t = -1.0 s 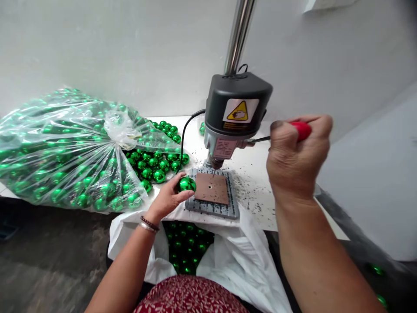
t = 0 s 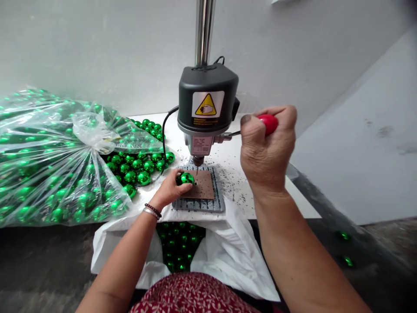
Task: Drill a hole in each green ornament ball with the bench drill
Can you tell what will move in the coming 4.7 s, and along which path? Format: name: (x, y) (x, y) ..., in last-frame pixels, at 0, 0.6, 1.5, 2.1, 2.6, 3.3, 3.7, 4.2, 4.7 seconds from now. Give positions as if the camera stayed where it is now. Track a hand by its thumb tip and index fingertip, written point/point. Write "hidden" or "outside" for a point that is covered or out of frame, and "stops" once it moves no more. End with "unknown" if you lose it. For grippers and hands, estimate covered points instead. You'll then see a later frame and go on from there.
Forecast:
drill feed lever with red knob: (267, 124) (267, 124) (266, 124) (266, 127) (260, 153) (257, 164) (265, 94) (266, 96) (268, 97)
green ornament ball: (187, 180) (194, 179) (192, 177) (197, 179) (198, 180) (198, 178) (196, 181) (178, 265) hidden
green ornament ball: (143, 178) (143, 178) (143, 178) (143, 178) (143, 178) (143, 178) (143, 178) (143, 178) (153, 175)
left hand: (191, 185)/(185, 174) (199, 185)/(197, 175) (195, 186)/(193, 170) (203, 186)/(199, 173) (202, 187)/(199, 173) (202, 189)/(199, 177) (200, 190)/(197, 182) (144, 177)/(143, 172) (158, 176)/(153, 170)
right hand: (246, 114)/(251, 121) (246, 115)/(253, 120) (247, 113)/(252, 121) (246, 119)/(253, 124) (244, 144)/(251, 148) (240, 157)/(246, 157) (244, 93)/(250, 103) (246, 93)/(252, 100) (249, 93)/(254, 100)

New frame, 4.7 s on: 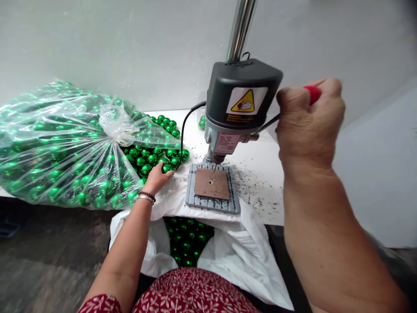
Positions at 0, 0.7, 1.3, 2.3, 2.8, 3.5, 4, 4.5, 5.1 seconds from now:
drill feed lever with red knob: (311, 94) (310, 94) (311, 94) (298, 152) (284, 170) (312, 112) (311, 117) (310, 121) (306, 122)
green ornament ball: (167, 170) (203, 175) (212, 178) (212, 178) (212, 179) (206, 190) hidden hidden hidden
green ornament ball: hidden (162, 170) (162, 170) (162, 170) (162, 170) (162, 170) (162, 169) (184, 173) (206, 176)
left hand: (172, 171)/(168, 165) (209, 178)/(205, 169) (215, 187)/(212, 169) (217, 188)/(212, 169) (216, 188)/(212, 169) (209, 204)/(210, 183) (166, 173)/(162, 163) (186, 175)/(186, 164) (210, 178)/(208, 172)
right hand: (289, 89)/(294, 97) (285, 87)/(300, 97) (285, 86)/(301, 97) (279, 143)/(287, 146) (267, 159)/(271, 160) (285, 108)/(293, 111) unknown

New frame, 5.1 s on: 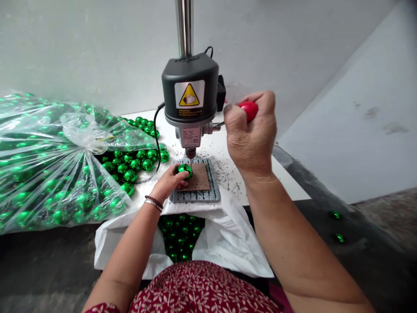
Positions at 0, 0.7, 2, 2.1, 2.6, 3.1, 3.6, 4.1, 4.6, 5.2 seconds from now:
green ornament ball: (185, 172) (191, 172) (191, 173) (189, 176) (185, 254) hidden hidden hidden hidden hidden
green ornament ball: (148, 164) (148, 164) (148, 164) (148, 164) (148, 164) (153, 166) (153, 168) (169, 174) (178, 171) (187, 171)
left hand: (189, 173)/(187, 168) (196, 176)/(190, 164) (196, 178)/(192, 170) (195, 180)/(191, 173) (159, 176)/(160, 171) (156, 164)/(155, 161) (159, 170)/(153, 159) (167, 164)/(171, 167) (180, 168)/(176, 163) (190, 175)/(186, 167)
right hand: (229, 102)/(235, 109) (229, 106)/(235, 113) (229, 113)/(236, 119) (226, 100)/(239, 106) (227, 106)/(239, 105) (231, 112)/(240, 111) (229, 111)/(240, 111) (229, 111)/(237, 112) stops

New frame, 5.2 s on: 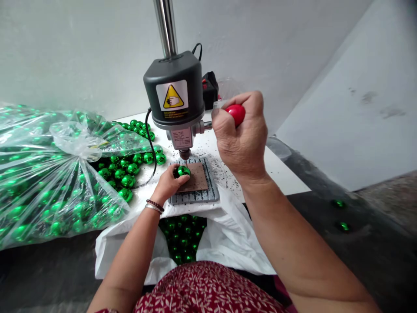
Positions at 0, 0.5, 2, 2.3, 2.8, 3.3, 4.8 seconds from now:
drill feed lever with red knob: (235, 114) (236, 114) (235, 136) (232, 149) (229, 160) (238, 105) (237, 117)
green ornament ball: (182, 173) (185, 171) (189, 174) (190, 175) (189, 175) (180, 198) hidden
left hand: (187, 176)/(183, 168) (191, 177)/(187, 165) (194, 182)/(191, 166) (194, 182)/(190, 165) (195, 182)/(192, 167) (181, 199)/(181, 179) (177, 177)/(175, 169)
right hand: (217, 109)/(224, 110) (217, 107)/(223, 111) (221, 133)/(225, 134) (219, 142)/(221, 144) (215, 151)/(222, 151) (217, 104)/(226, 105) (218, 112)/(225, 114)

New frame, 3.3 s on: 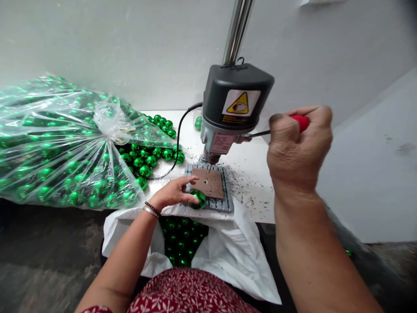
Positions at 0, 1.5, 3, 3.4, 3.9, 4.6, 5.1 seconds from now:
drill feed lever with red knob: (298, 123) (296, 135) (294, 136) (290, 152) (276, 169) (300, 121) (299, 126)
green ornament ball: hidden (197, 175) (212, 177) (211, 178) (209, 178) (204, 184) (180, 257)
left hand: (198, 200)/(199, 181) (198, 178)/(195, 170) (209, 186)/(205, 170) (211, 187)/(206, 170) (210, 186)/(207, 172) (206, 194)/(206, 176) (165, 165)/(162, 158)
right hand: (274, 117)/(282, 120) (276, 126)/(280, 129) (275, 123)/(277, 129) (271, 141)/(275, 144) (263, 158)/(265, 160) (276, 110)/(283, 116) (278, 119)/(283, 120)

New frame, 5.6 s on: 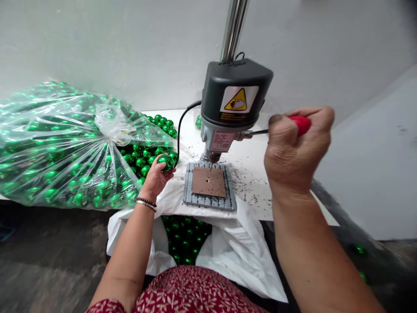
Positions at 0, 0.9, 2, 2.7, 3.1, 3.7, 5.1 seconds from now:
drill feed lever with red knob: (299, 124) (296, 130) (296, 130) (292, 82) (295, 84) (287, 150) (300, 108)
green ornament ball: (166, 163) (198, 174) (203, 174) (202, 172) (208, 176) (209, 177) (203, 188)
left hand: (167, 162)/(166, 156) (202, 174)/(199, 169) (207, 179)/(203, 171) (207, 176)/(204, 171) (212, 184)/(208, 168) (213, 185)/(208, 169) (206, 201)/(206, 184)
right hand: (277, 120)/(283, 121) (276, 121)/(280, 124) (275, 119)/(279, 125) (275, 76)/(282, 89) (275, 78)/(287, 91) (269, 141)/(276, 145) (274, 103)/(284, 110)

